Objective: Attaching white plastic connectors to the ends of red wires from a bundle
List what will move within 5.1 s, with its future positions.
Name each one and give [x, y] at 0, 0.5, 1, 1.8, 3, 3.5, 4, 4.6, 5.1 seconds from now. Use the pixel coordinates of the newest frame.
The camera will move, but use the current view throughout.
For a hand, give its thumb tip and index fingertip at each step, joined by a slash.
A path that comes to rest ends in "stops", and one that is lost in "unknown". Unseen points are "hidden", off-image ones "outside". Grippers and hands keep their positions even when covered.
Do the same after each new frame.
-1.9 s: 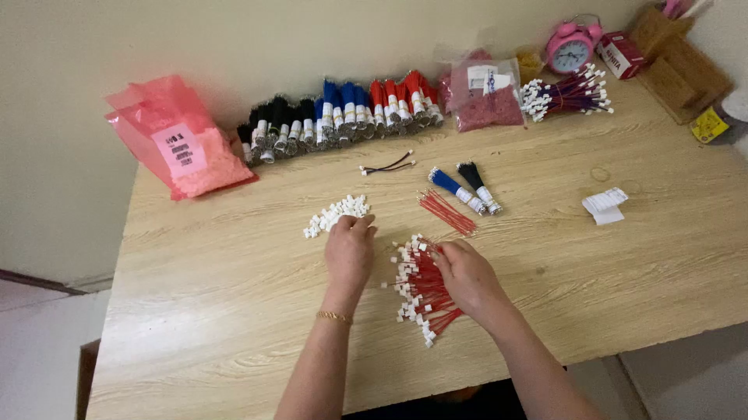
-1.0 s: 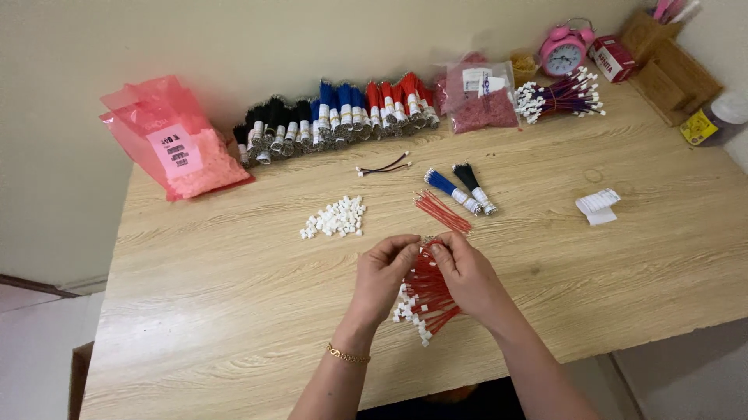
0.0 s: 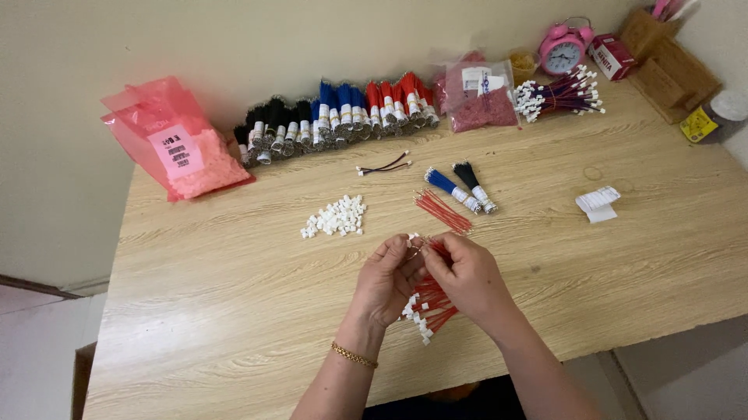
left hand: [401, 240]/[406, 239] [404, 246]/[409, 248] [408, 243]/[411, 243] [411, 245]/[414, 253] [414, 241]/[413, 233] [412, 244]/[416, 238] stops

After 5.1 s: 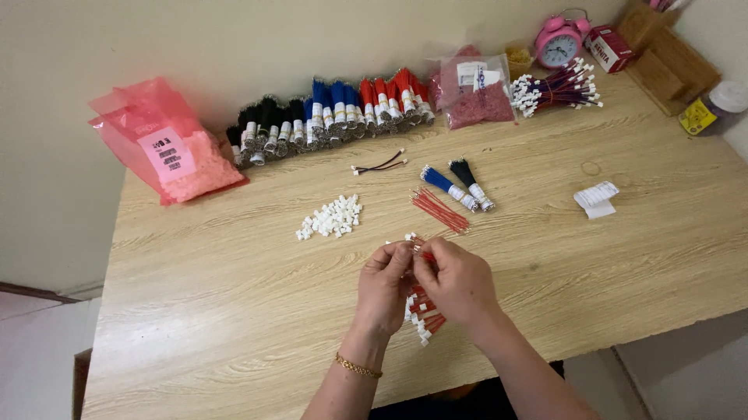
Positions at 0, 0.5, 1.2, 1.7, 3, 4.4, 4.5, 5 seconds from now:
small bunch of red wires: [428, 255] [438, 238] [452, 240] [441, 241] [439, 252] [433, 236] stops
left hand: [406, 244]/[411, 244] [410, 246]/[410, 243] [360, 225]/[354, 222] [414, 241]/[413, 239] [403, 237]/[411, 237] [388, 235]/[389, 229] [403, 239]/[405, 232] [416, 244]/[418, 242]
right hand: [415, 259]/[422, 262] [435, 238]/[434, 244] [437, 243]/[434, 244] [425, 248]/[425, 249] [427, 251]/[432, 249] [430, 241]/[428, 244] [427, 242]/[425, 247] [425, 245]/[424, 248]

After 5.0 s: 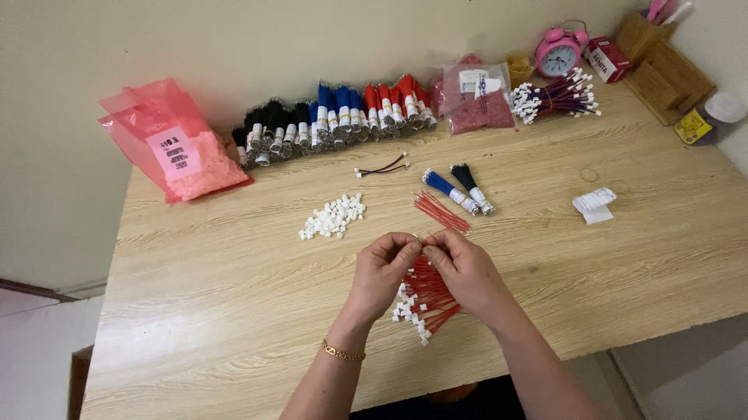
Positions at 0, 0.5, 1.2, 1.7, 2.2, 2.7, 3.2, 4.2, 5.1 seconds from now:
small bunch of red wires: [435, 240] [443, 241] [442, 246] [439, 251] [437, 253] [456, 229] [446, 241] [446, 246] [447, 252]
left hand: [418, 243]/[420, 241] [408, 237]/[414, 236] [414, 243]/[419, 245] [402, 237]/[411, 232] [408, 242]/[413, 237] [415, 241]/[412, 238] [366, 220]/[356, 218] [414, 239]/[420, 235] [415, 246]/[418, 238]
right hand: [427, 244]/[426, 247] [430, 245]/[430, 245] [431, 243]/[430, 251] [423, 250]/[427, 256] [419, 250]/[427, 254] [454, 227]/[446, 234] [437, 245]/[435, 243] [431, 251]/[430, 252] [429, 252]/[433, 257]

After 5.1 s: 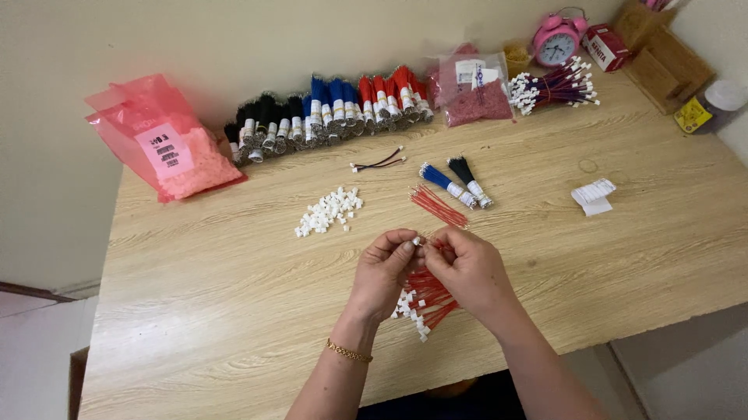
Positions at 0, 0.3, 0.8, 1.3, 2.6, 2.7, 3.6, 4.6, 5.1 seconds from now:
small bunch of red wires: [444, 249] [440, 248] [451, 228] [444, 240] [438, 242] [437, 244] [426, 241] [443, 244] [442, 246]
left hand: [412, 243]/[415, 234] [415, 246]/[419, 239] [400, 245]/[405, 233] [347, 226]/[343, 230] [408, 243]/[409, 229] [408, 245]/[409, 231] [402, 235]/[395, 216] [406, 231]/[414, 228] [405, 231]/[415, 230]
right hand: [425, 249]/[430, 254] [426, 250]/[429, 254] [448, 225]/[442, 229] [434, 239]/[430, 243] [421, 247]/[423, 245] [419, 247]/[423, 247] [424, 250]/[422, 251] [430, 242]/[428, 241] [428, 243]/[426, 246]

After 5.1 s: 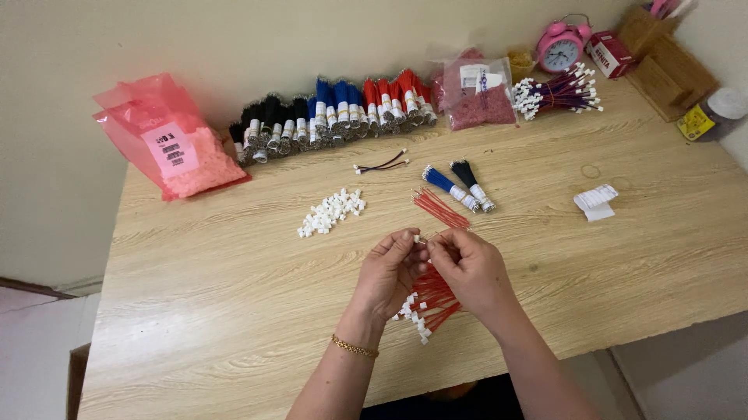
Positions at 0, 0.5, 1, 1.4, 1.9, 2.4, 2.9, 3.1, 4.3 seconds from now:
small bunch of red wires: [445, 249] [445, 248] [445, 249] [444, 247] [438, 243] [442, 235] [433, 244] stops
left hand: [408, 233]/[418, 233] [408, 234]/[419, 235] [408, 235]/[417, 235] [410, 233]/[418, 235] [417, 228]/[426, 231] [359, 220]/[355, 214] [386, 228]/[385, 226] [401, 236]/[406, 233] [410, 239]/[418, 236]
right hand: [431, 245]/[429, 248] [426, 248]/[428, 252] [431, 244]/[433, 251] [432, 242]/[432, 249] [429, 240]/[429, 246] [436, 236]/[436, 233] [424, 247]/[422, 243] [425, 242]/[421, 240] [423, 249]/[426, 248]

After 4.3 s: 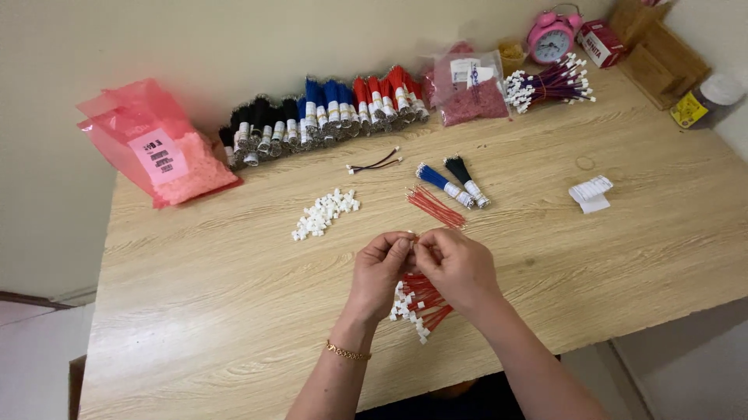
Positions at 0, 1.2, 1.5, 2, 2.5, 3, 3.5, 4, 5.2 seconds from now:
loose bunch of red wires: [436, 208] [429, 193] [441, 174] [419, 227] [454, 228] [486, 244] [467, 239] [461, 232] [481, 230]
left hand: [406, 238]/[414, 235] [366, 265]/[370, 257] [366, 259]/[368, 250] [388, 208]/[400, 189] [356, 216]/[357, 207] [355, 215]/[355, 216] [346, 220]/[346, 215] [367, 234]/[375, 236] [424, 235]/[422, 235]
right hand: [419, 248]/[422, 247] [424, 196]/[429, 203] [442, 182]/[438, 187] [413, 233]/[408, 234] [437, 235]/[438, 238] [469, 247]/[469, 249] [454, 239]/[450, 240] [449, 233]/[442, 234] [465, 232]/[462, 233]

